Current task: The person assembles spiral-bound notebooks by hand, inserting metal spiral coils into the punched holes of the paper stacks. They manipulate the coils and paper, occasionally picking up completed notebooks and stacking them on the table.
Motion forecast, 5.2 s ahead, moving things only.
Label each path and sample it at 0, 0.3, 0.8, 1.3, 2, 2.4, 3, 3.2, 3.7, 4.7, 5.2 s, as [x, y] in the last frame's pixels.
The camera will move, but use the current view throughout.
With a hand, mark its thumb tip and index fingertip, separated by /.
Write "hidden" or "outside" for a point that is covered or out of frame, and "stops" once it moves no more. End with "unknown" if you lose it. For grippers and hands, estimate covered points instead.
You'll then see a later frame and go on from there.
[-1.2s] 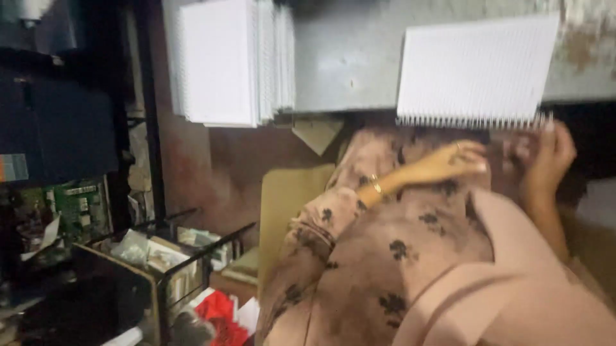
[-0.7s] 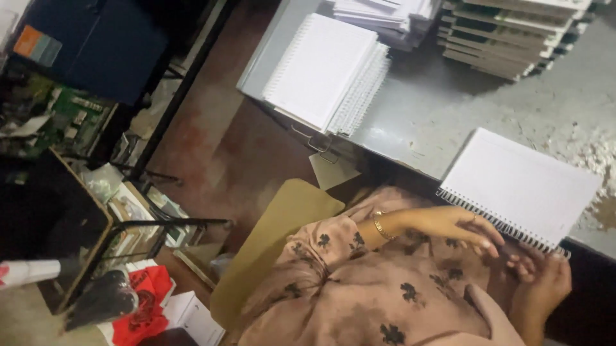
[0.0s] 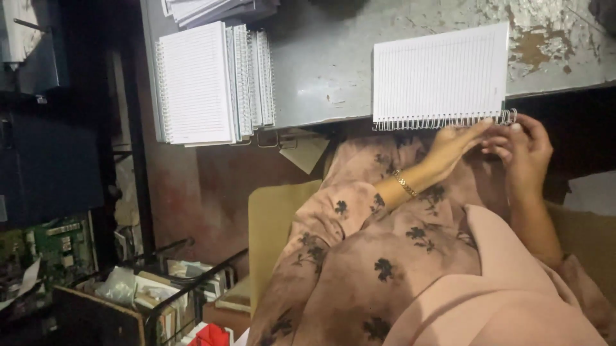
left hand: [487, 126]/[485, 136] [492, 122]/[487, 130] [458, 123]/[467, 128] [379, 111]/[382, 113] [388, 115]/[392, 118] [386, 113]/[388, 120] [390, 114]/[389, 119] [390, 115]/[389, 116] [304, 126]/[307, 117] outside [80, 20]/[105, 34]
right hand: [514, 127]/[517, 118] [498, 129]/[503, 128] [485, 125]/[488, 128] [393, 125]/[396, 118] [390, 125]/[388, 129] [388, 123]/[386, 126] [396, 118]/[392, 124] [398, 116]/[393, 122] [388, 154]/[379, 164] [398, 170]/[388, 152] [360, 130]/[349, 95]

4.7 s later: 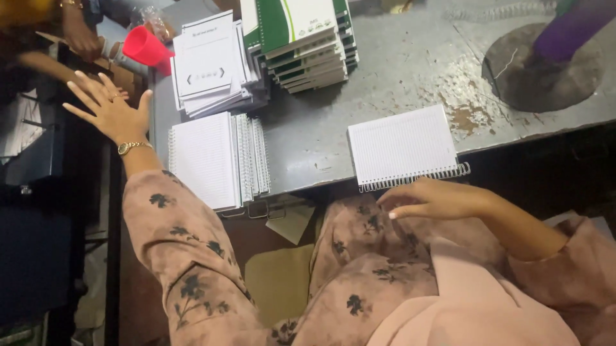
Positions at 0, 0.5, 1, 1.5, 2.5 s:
stack of white spiral-bound notebooks: [214, 161] [214, 161] [217, 162] [232, 165] [223, 193]
left hand: [151, 86]/[98, 70] [108, 120]/[125, 130] [161, 172]/[188, 168] [196, 202]/[205, 210] [191, 237]/[218, 215]
right hand: [390, 217]/[378, 206] [354, 187]/[340, 163] [266, 135]/[271, 151] [257, 150]/[265, 159] [219, 192]/[225, 163]

